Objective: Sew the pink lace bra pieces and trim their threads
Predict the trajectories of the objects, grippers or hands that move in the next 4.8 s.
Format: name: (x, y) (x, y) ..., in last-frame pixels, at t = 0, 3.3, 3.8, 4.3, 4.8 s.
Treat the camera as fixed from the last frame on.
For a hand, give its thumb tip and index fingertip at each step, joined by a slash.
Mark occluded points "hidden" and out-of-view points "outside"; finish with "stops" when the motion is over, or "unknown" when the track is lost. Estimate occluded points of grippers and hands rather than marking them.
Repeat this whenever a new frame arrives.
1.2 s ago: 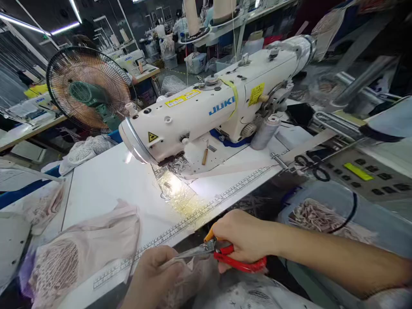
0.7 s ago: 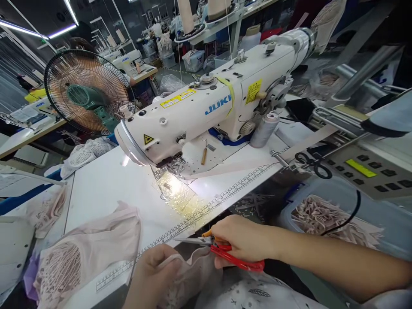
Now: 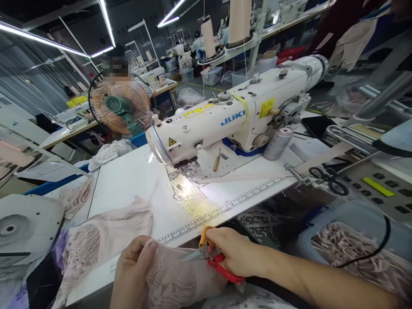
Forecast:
red and orange scissors: (210, 255) (238, 163) stops
pink lace bra piece: (93, 245) (185, 208) (142, 208) (136, 215) (132, 215)
left hand: (156, 239)/(153, 252) (187, 190)/(185, 191) (189, 190)/(187, 195) (186, 192)/(184, 193) (180, 188)/(177, 191)
right hand: (221, 262)/(212, 253) (190, 192)/(191, 192) (191, 193)/(192, 195) (191, 189)/(192, 188) (191, 193)/(199, 204)

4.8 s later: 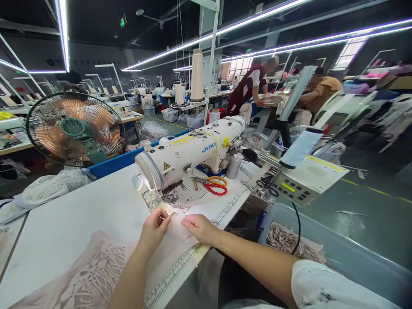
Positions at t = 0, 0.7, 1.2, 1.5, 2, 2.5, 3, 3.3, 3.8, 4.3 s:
pink lace bra piece: (103, 275) (101, 273) (102, 270) (96, 283) (94, 284) (94, 277) (95, 273) (93, 268) (99, 260) (100, 257)
left hand: (170, 217)/(167, 221) (165, 209)/(165, 210) (169, 233)/(173, 226) (171, 227)/(170, 216) (170, 220)/(169, 211) (173, 223)/(171, 210) (172, 223)/(171, 210) (168, 220)/(168, 207) (170, 233)/(176, 228) (167, 225)/(171, 223)
right hand: (182, 221)/(191, 231) (197, 242)/(193, 234) (186, 236)/(180, 220) (227, 247)/(224, 244) (196, 251)/(185, 234) (191, 252)/(183, 237) (189, 250)/(180, 236) (183, 248)/(175, 232) (185, 245)/(184, 243) (191, 236)/(186, 235)

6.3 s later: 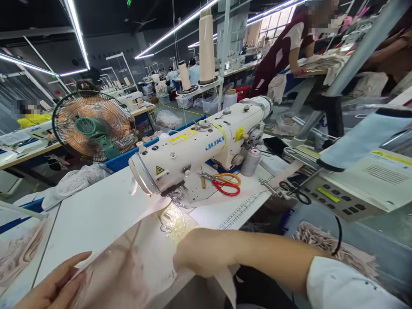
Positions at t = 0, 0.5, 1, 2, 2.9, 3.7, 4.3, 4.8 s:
pink lace bra piece: (126, 270) (140, 256) (106, 262) (103, 267) (104, 260) (104, 260) (103, 255) (103, 256)
right hand: (190, 268)/(179, 272) (177, 229)/(171, 225) (165, 264)/(159, 245) (187, 252)/(181, 229) (188, 251)/(181, 230) (180, 247)/(175, 222) (183, 242)/(179, 224) (187, 239)/(181, 229)

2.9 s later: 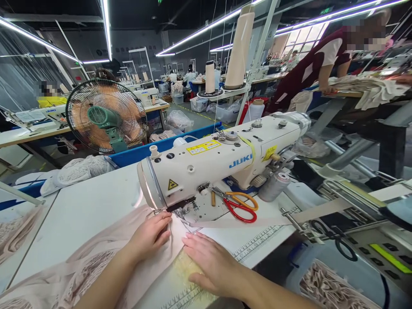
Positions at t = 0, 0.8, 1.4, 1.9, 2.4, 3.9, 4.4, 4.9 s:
pink lace bra piece: (90, 273) (90, 273) (90, 266) (91, 265) (63, 277) (92, 232) stops
left hand: (167, 230)/(174, 220) (173, 238)/(176, 237) (165, 234)/(173, 227) (134, 265)/(143, 254) (127, 255)/(130, 238) outside outside outside/(102, 305)
right hand: (188, 283)/(182, 251) (179, 274)/(175, 239) (183, 269)/(180, 243) (190, 268)/(183, 253) unknown

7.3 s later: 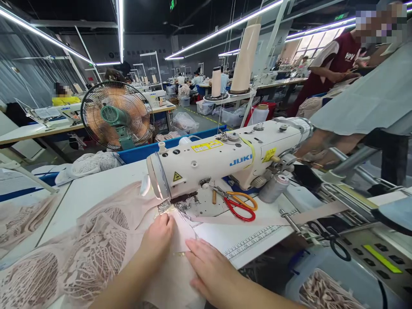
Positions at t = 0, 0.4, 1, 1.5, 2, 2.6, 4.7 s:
pink lace bra piece: (84, 266) (83, 265) (90, 255) (98, 245) (96, 243) (93, 247) (106, 266)
left hand: (167, 228)/(173, 225) (173, 223)/(174, 211) (174, 218)/(174, 208) (167, 237)/(175, 224) (164, 226)/(171, 220) (164, 217)/(166, 212) (160, 195)/(158, 193)
right hand: (190, 285)/(183, 255) (187, 282)/(182, 250) (180, 271)/(178, 242) (168, 258)/(170, 229) (185, 272)/(181, 246) (183, 277)/(179, 251) (161, 263)/(161, 232)

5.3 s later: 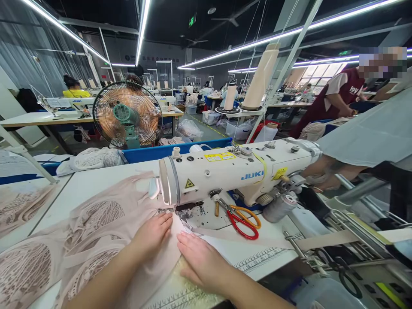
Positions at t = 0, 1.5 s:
pink lace bra piece: (100, 270) (103, 261)
left hand: (168, 229)/(174, 219) (169, 243)/(176, 237)
right hand: (178, 276)/(175, 244) (182, 266)/(179, 240)

